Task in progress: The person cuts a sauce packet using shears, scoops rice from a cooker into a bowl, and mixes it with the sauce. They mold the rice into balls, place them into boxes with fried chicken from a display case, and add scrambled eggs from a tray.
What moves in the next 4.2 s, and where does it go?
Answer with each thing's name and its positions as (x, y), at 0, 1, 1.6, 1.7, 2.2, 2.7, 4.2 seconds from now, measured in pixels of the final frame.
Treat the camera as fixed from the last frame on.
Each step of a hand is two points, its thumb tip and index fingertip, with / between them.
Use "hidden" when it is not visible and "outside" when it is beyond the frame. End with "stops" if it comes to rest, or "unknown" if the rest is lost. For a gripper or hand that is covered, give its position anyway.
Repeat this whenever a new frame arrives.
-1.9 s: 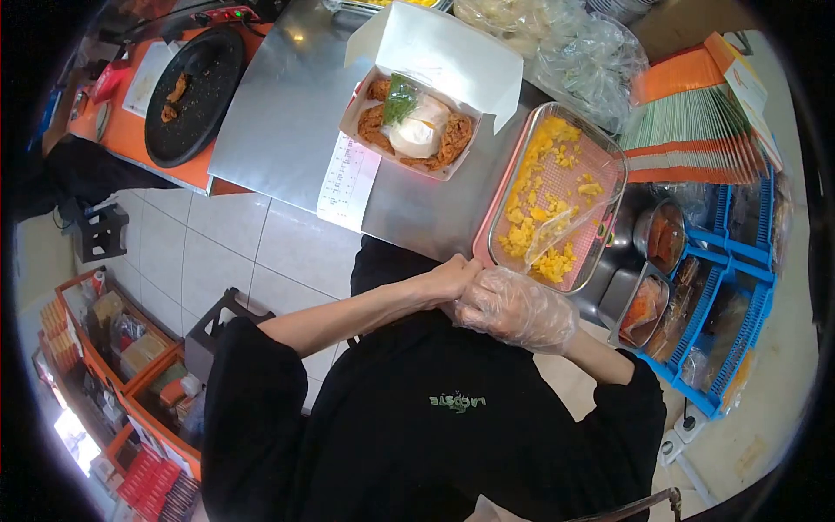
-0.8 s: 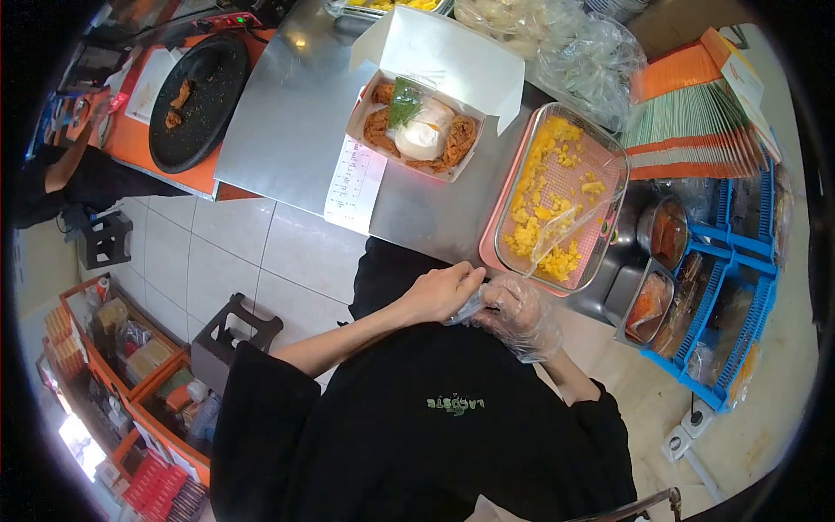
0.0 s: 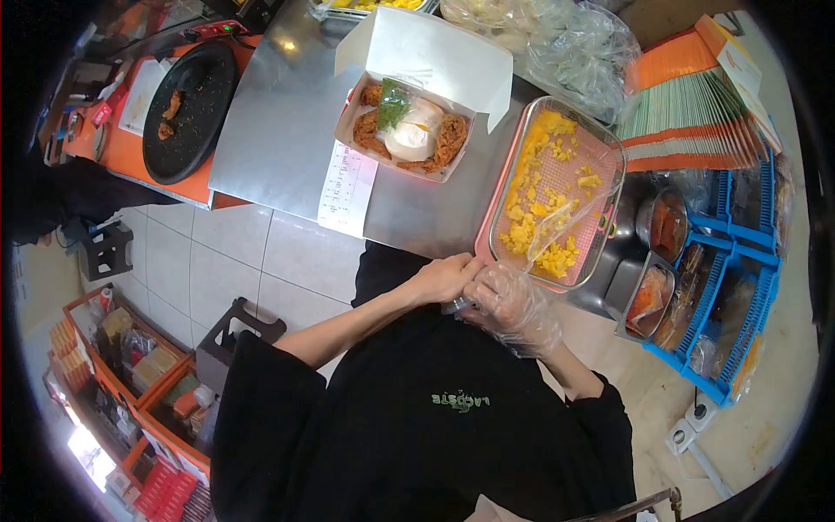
small clear plastic cup: (459, 304) (457, 301) (469, 297) (469, 296) (445, 331) (441, 335) (443, 301)
left hand: (481, 259)/(473, 267) (494, 277)/(482, 280) (470, 275)/(466, 276) (474, 273)/(474, 267) (457, 306)/(459, 301) (453, 294)/(453, 303) (426, 268)/(436, 276)
right hand: (470, 311)/(472, 294) (466, 319)/(469, 300) (472, 328)/(489, 319) (472, 325)/(491, 317) (457, 349)/(467, 318) (455, 347)/(455, 323) (434, 334)/(459, 272)

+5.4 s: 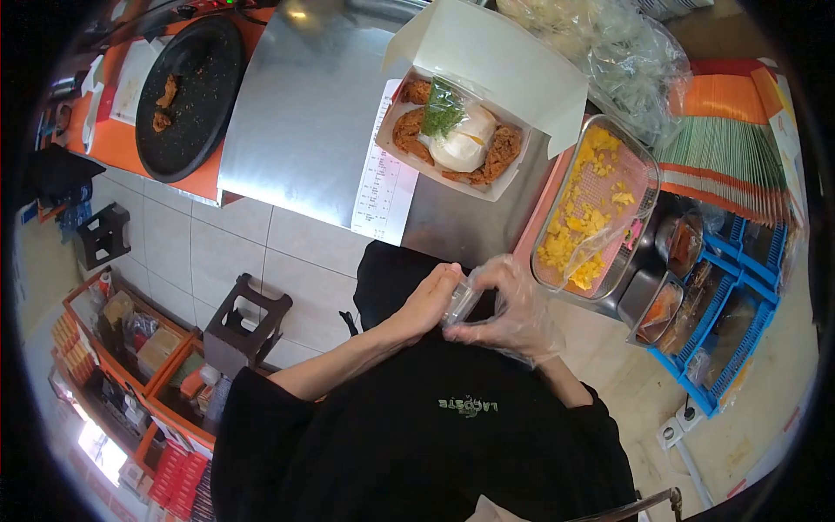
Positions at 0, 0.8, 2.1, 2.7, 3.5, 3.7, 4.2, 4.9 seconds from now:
small clear plastic cup: (461, 303) (466, 311) (536, 284) (501, 312) (453, 338) (459, 329) (481, 292) (476, 318)
left hand: (456, 267)/(464, 286) (465, 274)/(473, 286) (522, 320)/(531, 235) (481, 341)/(507, 282) (430, 355)/(469, 311) (438, 348)/(473, 298) (488, 323)/(481, 265) (477, 340)/(479, 308)
right hand: (455, 334)/(475, 287) (458, 344)/(490, 301) (556, 322)/(561, 236) (530, 345)/(516, 271) (480, 348)/(486, 324) (485, 340)/(488, 301) (496, 313)/(499, 271) (504, 331)/(491, 286)

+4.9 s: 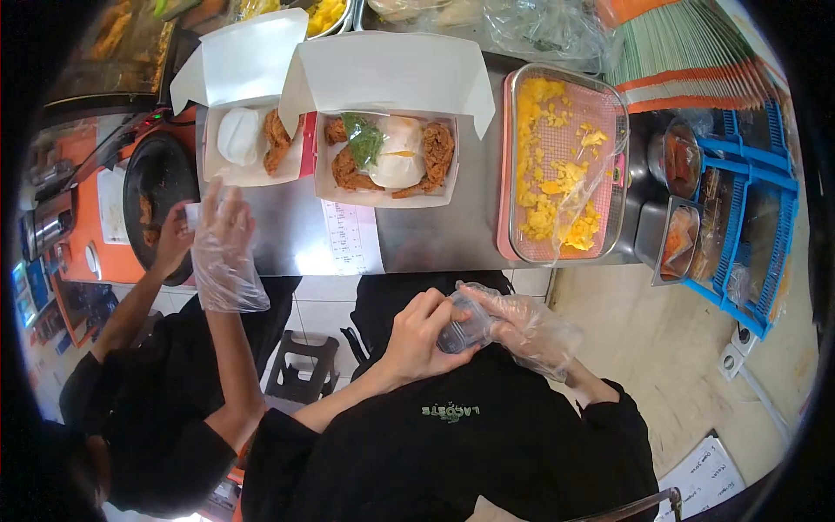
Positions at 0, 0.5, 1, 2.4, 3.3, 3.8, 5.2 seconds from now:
small clear plastic cup: (463, 325) (469, 330) (479, 337) (489, 319) (494, 319) (501, 320) (527, 301)
left hand: (472, 344)/(461, 315) (473, 352)/(467, 324) (479, 359)/(476, 334) (496, 339)/(486, 279) (500, 341)/(494, 292) (503, 342)/(502, 295) (541, 330)/(549, 266)
right hand: (495, 330)/(469, 289) (499, 336)/(471, 294) (500, 338)/(474, 301) (512, 331)/(499, 290) (529, 319)/(508, 296) (533, 324)/(524, 314) (563, 288)/(571, 251)

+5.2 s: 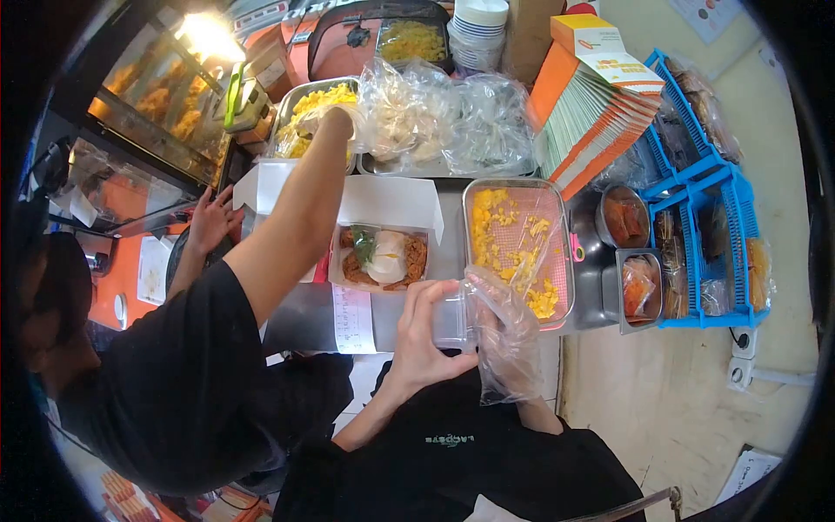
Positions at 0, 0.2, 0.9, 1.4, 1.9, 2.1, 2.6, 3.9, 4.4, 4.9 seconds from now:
small clear plastic cup: (453, 317) (454, 317) (401, 320) (466, 333) (412, 351) (436, 355) (448, 325) (430, 317) (438, 327) (421, 334)
small clear plastic cup: hidden hidden hidden hidden (538, 362) (606, 250) hidden hidden hidden hidden
dark measuring scoop: (322, 140) (322, 140) (322, 140) (322, 140) (322, 140) (322, 140) (322, 140) hidden (309, 116) (309, 118)
left hand: (473, 343)/(454, 284) (476, 338)/(445, 285) (410, 329)/(383, 301) (488, 347)/(466, 303) (439, 357)/(409, 335) (456, 354)/(426, 341) (468, 327)/(435, 314) (418, 318)/(381, 316) (422, 334)/(391, 336) (416, 337)/(380, 341)
right hand: (482, 310)/(476, 281) (485, 313)/(474, 279) (464, 303)/(450, 275) (482, 344)/(479, 342) (555, 356)/(549, 352) (608, 261)/(605, 255) (592, 238)/(585, 236) (324, 146)/(325, 141) (321, 122)/(317, 118) (321, 137)/(320, 124)

